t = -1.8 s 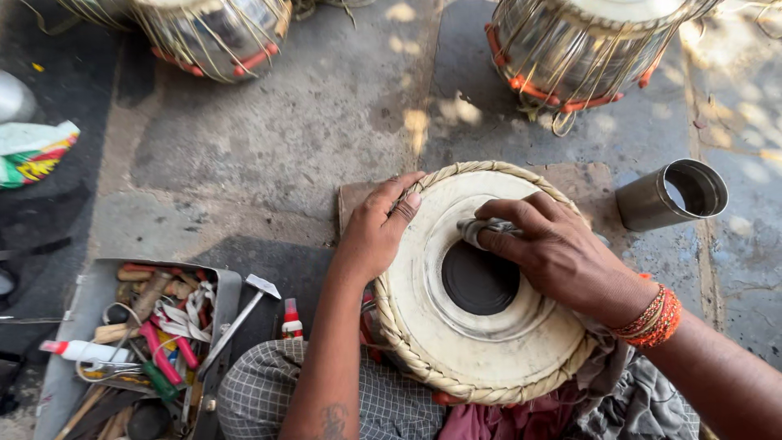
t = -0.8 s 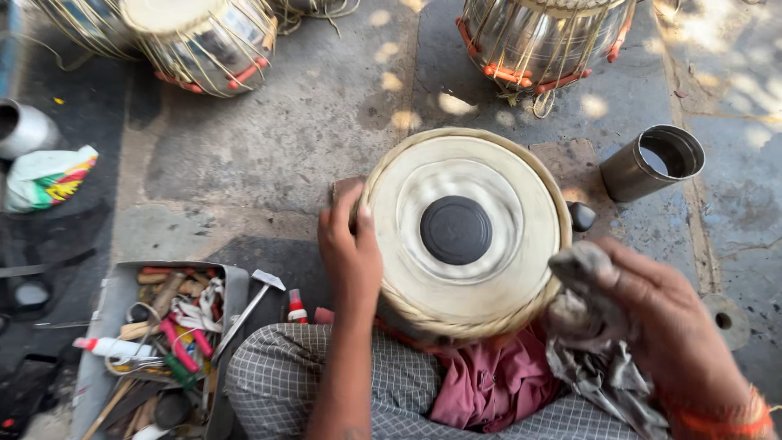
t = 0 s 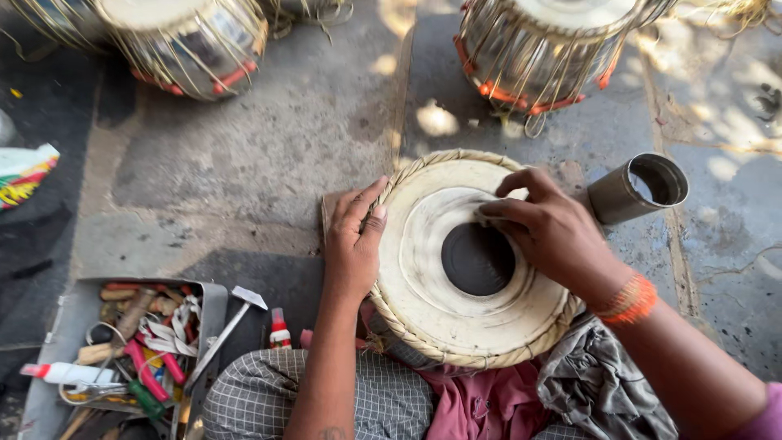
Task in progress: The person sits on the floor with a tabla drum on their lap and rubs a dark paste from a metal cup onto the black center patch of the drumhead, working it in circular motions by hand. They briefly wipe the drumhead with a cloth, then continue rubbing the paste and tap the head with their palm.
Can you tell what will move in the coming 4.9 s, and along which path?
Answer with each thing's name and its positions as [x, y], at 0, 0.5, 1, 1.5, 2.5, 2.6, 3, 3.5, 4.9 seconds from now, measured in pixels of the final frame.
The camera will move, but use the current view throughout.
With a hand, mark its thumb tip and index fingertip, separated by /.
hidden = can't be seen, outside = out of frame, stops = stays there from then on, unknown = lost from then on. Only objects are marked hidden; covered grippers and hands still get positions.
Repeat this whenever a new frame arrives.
tabla drum with braided rim and black center patch: [474, 263] [472, 256] [466, 252] [476, 255] [474, 263] [477, 261] [475, 261] [448, 242] [469, 278]
stained grey cloth: [599, 373] [611, 408] [598, 374] [588, 403] [581, 342] [588, 357] [584, 337] [625, 384] [589, 396]
left hand: [382, 209]/[382, 182] [370, 230]/[367, 204] [384, 204]/[377, 176] [385, 219]/[373, 194] [389, 205]/[385, 178] [389, 206]/[385, 177] [389, 202]/[387, 175] [402, 147]/[396, 129] [422, 208]/[418, 170]
right hand: [497, 225]/[481, 206] [577, 324]/[544, 302] [511, 201]/[504, 184] [542, 330]/[520, 309] [443, 242]/[442, 231] [465, 210]/[463, 200] [443, 259]/[445, 246] outside/[575, 439] [475, 233]/[451, 136]

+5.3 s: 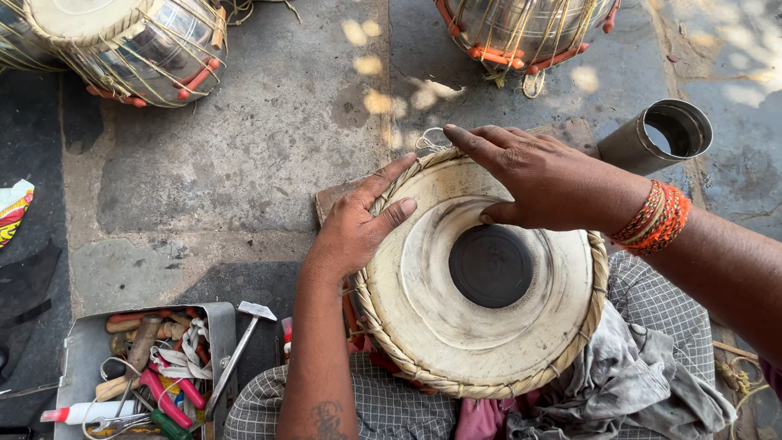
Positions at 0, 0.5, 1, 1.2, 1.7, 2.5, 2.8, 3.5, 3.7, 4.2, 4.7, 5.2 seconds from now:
left hand: [420, 204]/[409, 157] [421, 203]/[413, 157] [421, 207]/[411, 158] [422, 206]/[412, 158] [422, 206]/[412, 157] [422, 202]/[413, 154] [423, 200]/[413, 152] [402, 188]/[378, 140] [407, 199]/[395, 155] [414, 202]/[401, 154] stops
right hand: [486, 218]/[446, 121] [477, 216]/[441, 109] [479, 221]/[437, 118] [482, 221]/[436, 122] [487, 223]/[446, 123] [510, 225]/[495, 123] [520, 227]/[518, 127] [500, 167]/[507, 87] [466, 188]/[458, 81] [462, 217]/[402, 113] [470, 211]/[414, 114] [481, 209]/[436, 110]

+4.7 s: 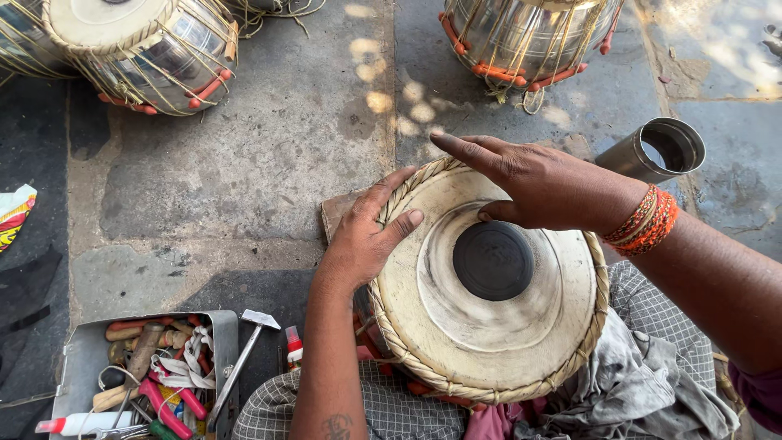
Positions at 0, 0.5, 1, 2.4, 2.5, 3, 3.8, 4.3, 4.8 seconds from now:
left hand: [426, 214]/[409, 169] [426, 214]/[411, 165] [412, 201]/[400, 170] [420, 203]/[407, 166] [422, 202]/[408, 163] [388, 201]/[372, 182] [421, 200]/[410, 164] [419, 199]/[408, 165] [409, 188]/[402, 166]
right hand: [480, 221]/[428, 127] [490, 220]/[448, 124] [515, 227]/[494, 130] [489, 215]/[453, 117] [495, 214]/[464, 118] [524, 235]/[531, 134] [485, 213]/[465, 117] [501, 223]/[492, 126] [519, 239]/[522, 144]

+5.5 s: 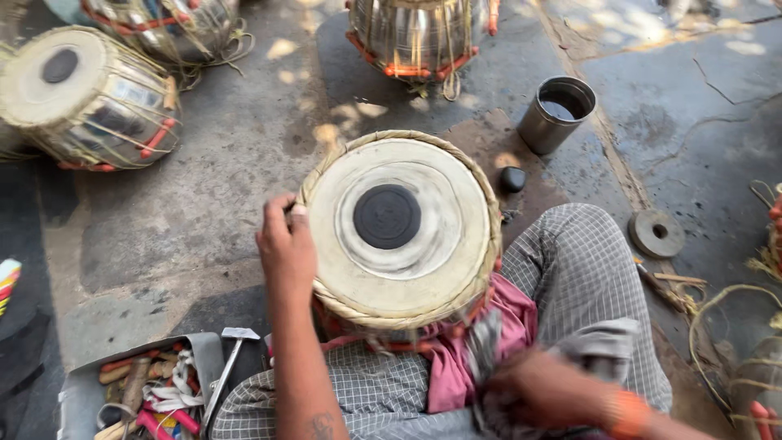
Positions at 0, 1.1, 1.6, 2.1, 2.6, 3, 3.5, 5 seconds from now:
tabla drum with braided rim and black center patch: [400, 235] [410, 236] [416, 237] [421, 232] [415, 233] stops
stained grey cloth: [562, 373] [519, 321] stops
left hand: [300, 206]/[292, 196] [336, 190]/[330, 174] [333, 190]/[330, 177] [346, 186]/[337, 161] stops
right hand: [518, 415]/[492, 392] [387, 194]/[324, 129] [417, 194]/[366, 125] [380, 187]/[340, 100] [387, 204]/[317, 135] [392, 198]/[323, 131] [410, 193]/[355, 125] [407, 195]/[352, 123]

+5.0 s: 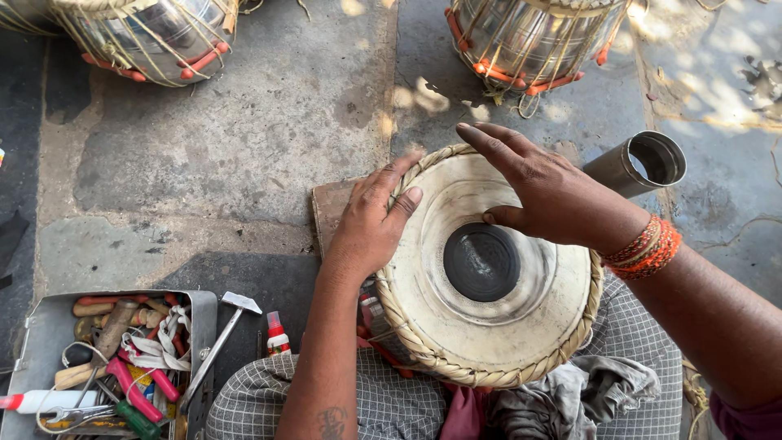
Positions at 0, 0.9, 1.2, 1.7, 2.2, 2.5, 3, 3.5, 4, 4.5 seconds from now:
left hand: [421, 189]/[415, 153] [408, 187]/[414, 157] [399, 190]/[398, 162] [419, 187]/[412, 150] [418, 193]/[413, 153] [413, 192]/[410, 155] [420, 184]/[402, 149] [427, 190]/[419, 150] [427, 189]/[419, 151] [409, 184]/[408, 158]
right hand: [489, 221]/[461, 124] [504, 229]/[505, 132] [517, 243]/[528, 146] [474, 214]/[472, 103] [487, 227]/[459, 127] [499, 228]/[472, 131] [487, 216]/[491, 106] [482, 230]/[434, 134] [490, 231]/[447, 136] [519, 238]/[502, 137]

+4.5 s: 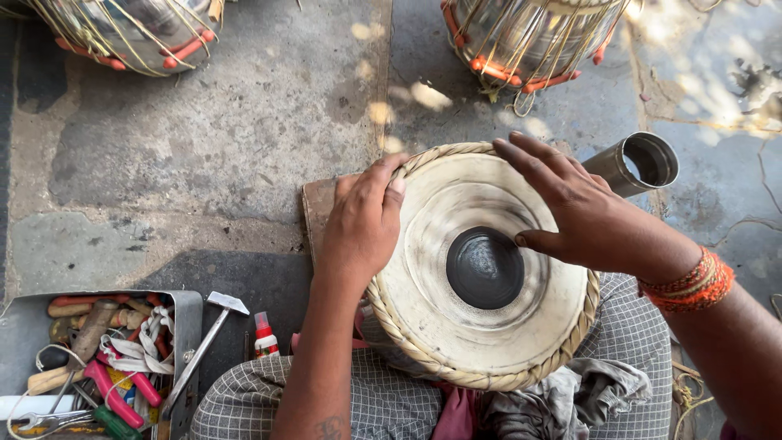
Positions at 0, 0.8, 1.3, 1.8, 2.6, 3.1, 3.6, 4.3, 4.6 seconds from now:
tabla drum with braided rim and black center patch: [483, 266] [483, 262] [481, 262] [481, 264] [482, 265] [482, 266] [475, 269] [466, 277] [459, 272]
left hand: [402, 184]/[401, 156] [415, 185]/[410, 152] [406, 180]/[408, 150] [389, 186]/[389, 163] [408, 189]/[406, 156] [406, 191]/[404, 161] [377, 192]/[368, 164] [390, 184]/[396, 162] [377, 186]/[374, 176]
right hand: [514, 240]/[499, 137] [498, 224]/[483, 124] [511, 232]/[511, 135] [525, 246]/[536, 145] [512, 232]/[516, 132] [520, 239]/[516, 138] [531, 229]/[557, 138] [519, 258]/[544, 161] [526, 289]/[554, 184]

